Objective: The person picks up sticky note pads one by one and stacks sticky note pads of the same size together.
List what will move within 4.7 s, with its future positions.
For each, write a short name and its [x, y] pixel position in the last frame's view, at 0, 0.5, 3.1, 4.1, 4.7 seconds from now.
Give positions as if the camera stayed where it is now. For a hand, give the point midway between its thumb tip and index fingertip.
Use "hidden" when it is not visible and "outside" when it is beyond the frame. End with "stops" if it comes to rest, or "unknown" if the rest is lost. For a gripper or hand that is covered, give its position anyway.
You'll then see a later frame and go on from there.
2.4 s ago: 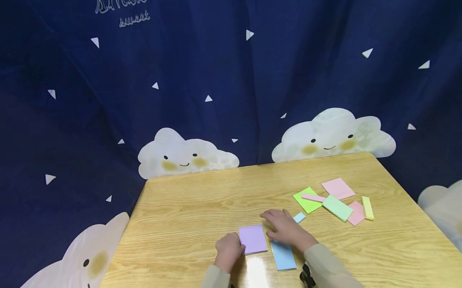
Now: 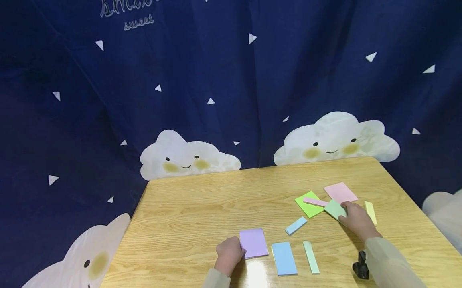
mint green rectangular sticky note pad: [338, 211] [338, 213] [340, 224] [329, 225] [320, 229]
right hand: [344, 212] [344, 212] [349, 225] [338, 224] [329, 228]

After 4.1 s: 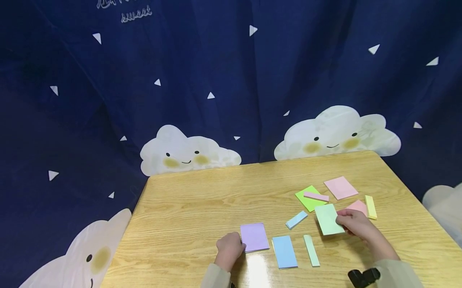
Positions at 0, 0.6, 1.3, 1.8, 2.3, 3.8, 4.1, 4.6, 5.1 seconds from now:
mint green rectangular sticky note pad: [329, 219] [320, 224] [315, 227] [308, 229] [300, 233] [283, 251] stops
right hand: [338, 219] [330, 222] [323, 226] [316, 228] [308, 231] [294, 250] [295, 248] [302, 240] [312, 224]

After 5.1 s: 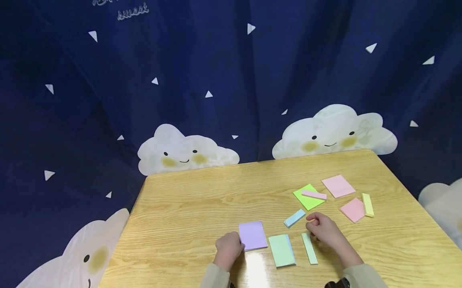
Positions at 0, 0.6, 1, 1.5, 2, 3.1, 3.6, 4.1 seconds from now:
right hand: [310, 222] [320, 213] [323, 210] [324, 206] [323, 208] [322, 210] [327, 210] unknown

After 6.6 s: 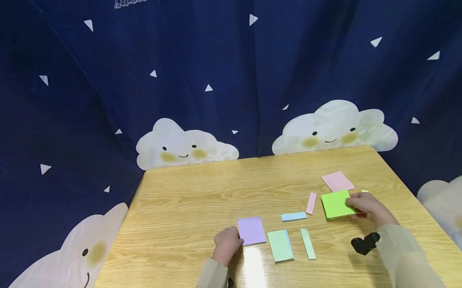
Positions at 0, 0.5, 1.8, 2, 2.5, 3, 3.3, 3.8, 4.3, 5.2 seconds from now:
lime green square sticky note pad: hidden hidden [307, 200] [303, 200] [297, 201] [290, 202] [287, 204] [280, 205] [274, 208] [262, 216]

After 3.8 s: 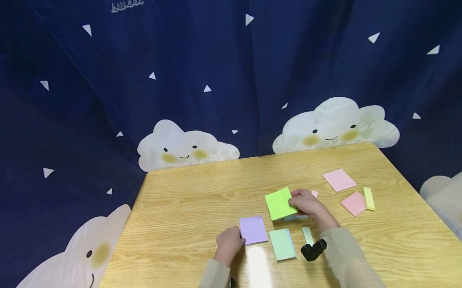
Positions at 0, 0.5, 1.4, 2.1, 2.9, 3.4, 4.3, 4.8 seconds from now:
lime green square sticky note pad: [281, 204] [275, 207] [263, 215] [254, 224] [253, 228] stops
right hand: [291, 200] [284, 203] [272, 212] [263, 221] [266, 226] [267, 227] [273, 217] [282, 211]

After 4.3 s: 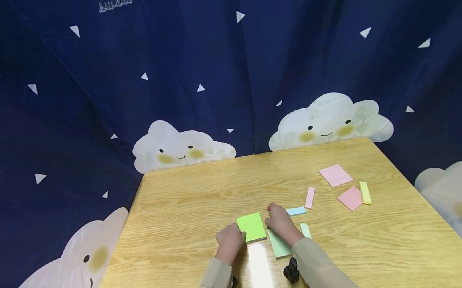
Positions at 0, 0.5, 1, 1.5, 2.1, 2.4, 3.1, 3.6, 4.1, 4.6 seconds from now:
right hand: [271, 215] [279, 209] [290, 204] [303, 200] [319, 198] [329, 193] [351, 193] [366, 194] [368, 199] [367, 206]

